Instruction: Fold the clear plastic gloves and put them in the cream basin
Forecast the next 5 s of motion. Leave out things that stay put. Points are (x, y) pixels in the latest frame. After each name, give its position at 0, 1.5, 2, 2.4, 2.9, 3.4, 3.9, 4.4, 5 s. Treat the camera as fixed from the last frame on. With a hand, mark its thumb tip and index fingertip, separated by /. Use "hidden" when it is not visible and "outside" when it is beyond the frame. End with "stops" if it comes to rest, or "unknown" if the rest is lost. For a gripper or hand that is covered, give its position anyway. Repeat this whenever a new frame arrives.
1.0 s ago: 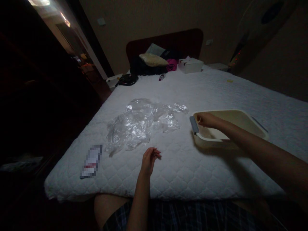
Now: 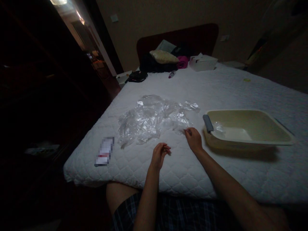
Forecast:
clear plastic glove: (179, 124) (173, 145) (170, 149) (171, 158) (173, 157) (167, 162) (175, 171) (175, 168) (178, 155)
right hand: (186, 130)/(186, 131) (187, 138)/(187, 138) (178, 146)/(175, 144) (177, 145)/(176, 144) (185, 141)/(185, 142) (188, 138)/(186, 145) (186, 145)/(180, 152) (179, 154)/(176, 153) (193, 146)/(191, 144)

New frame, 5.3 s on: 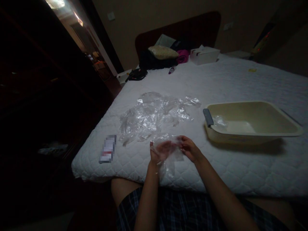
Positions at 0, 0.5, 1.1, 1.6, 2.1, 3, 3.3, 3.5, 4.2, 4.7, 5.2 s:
clear plastic glove: (168, 153) (172, 154) (173, 153) (174, 153) (176, 152) (177, 154) (179, 153) (179, 152) (182, 153) stops
left hand: (152, 140)/(168, 143) (153, 139)/(164, 142) (166, 144)/(166, 138) (162, 141)/(166, 137) (159, 148)/(161, 147) (167, 151)/(167, 148) (180, 150)/(179, 143) (179, 148)/(177, 140) stops
right hand: (181, 143)/(178, 138) (182, 138)/(183, 138) (186, 135)/(189, 129) (185, 135)/(186, 132) (187, 132)/(188, 129) (193, 136)/(192, 139) (193, 153)/(193, 151) (192, 157)/(192, 154) (193, 155)/(193, 148) (198, 159)/(198, 154) (204, 159)/(205, 155)

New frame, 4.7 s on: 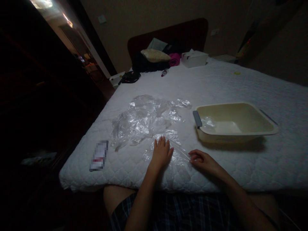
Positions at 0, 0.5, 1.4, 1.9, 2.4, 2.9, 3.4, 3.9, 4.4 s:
clear plastic glove: (175, 155) (176, 155) (173, 153) (173, 152) (171, 152) (169, 151) (164, 158) stops
left hand: (174, 149)/(171, 141) (173, 148)/(171, 142) (146, 150)/(146, 149) (146, 156)/(147, 153) (142, 155)/(144, 154) (148, 158)/(153, 151) (150, 152)/(152, 153) stops
right hand: (190, 161)/(189, 155) (194, 160)/(196, 156) (198, 155)/(200, 151) (150, 168)/(150, 163) (150, 164)/(148, 165) (151, 158)/(152, 159) (160, 150)/(160, 151) (164, 150)/(163, 150) (164, 151)/(164, 152)

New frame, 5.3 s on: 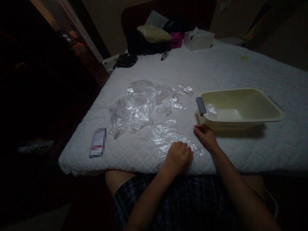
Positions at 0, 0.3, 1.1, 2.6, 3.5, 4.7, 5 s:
left hand: (191, 153)/(189, 152) (205, 157)/(203, 156) (186, 141)/(187, 141) (178, 142)/(178, 144) (149, 135)/(150, 135) (153, 136)/(152, 134) (153, 135)/(152, 133)
right hand: (193, 129)/(194, 128) (195, 128)/(195, 128) (194, 138)/(189, 134) (187, 140)/(185, 139) (181, 126)/(181, 128) (178, 127)/(178, 127) (179, 128)/(178, 127)

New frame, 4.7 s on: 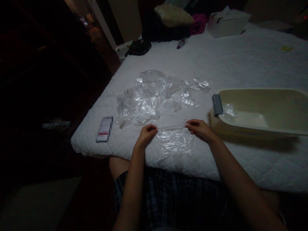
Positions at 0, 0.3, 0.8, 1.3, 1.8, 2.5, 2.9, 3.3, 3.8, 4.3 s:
left hand: (158, 131)/(157, 129) (158, 130)/(157, 128) (150, 131)/(152, 130) (164, 137)/(165, 138) (156, 138)/(156, 145) (162, 131)/(161, 132) (162, 134)/(160, 133) (162, 135)/(159, 133) (161, 136)/(160, 133) (159, 136)/(161, 136)
right hand: (187, 125)/(186, 125) (188, 126)/(186, 125) (188, 123)/(187, 125) (178, 130)/(179, 132) (193, 129)/(195, 135) (190, 127)/(189, 129) (190, 131)/(189, 129) (190, 131)/(189, 129) (192, 132)/(190, 132) (194, 136)/(190, 137)

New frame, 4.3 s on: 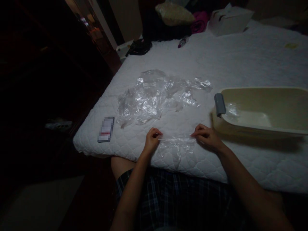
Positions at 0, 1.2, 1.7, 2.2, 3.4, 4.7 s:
clear plastic glove: (176, 145) (178, 144) (174, 143) (176, 141) (176, 134) (175, 132)
left hand: (160, 136)/(162, 135) (168, 143)/(169, 143) (166, 139)/(167, 141) (157, 136)/(157, 134) (163, 133)/(162, 126) (163, 129)/(162, 128)
right hand: (195, 135)/(192, 137) (190, 130)/(190, 132) (181, 135)/(184, 136) (196, 134)/(195, 131) (189, 130)/(189, 124) (189, 127)/(189, 127)

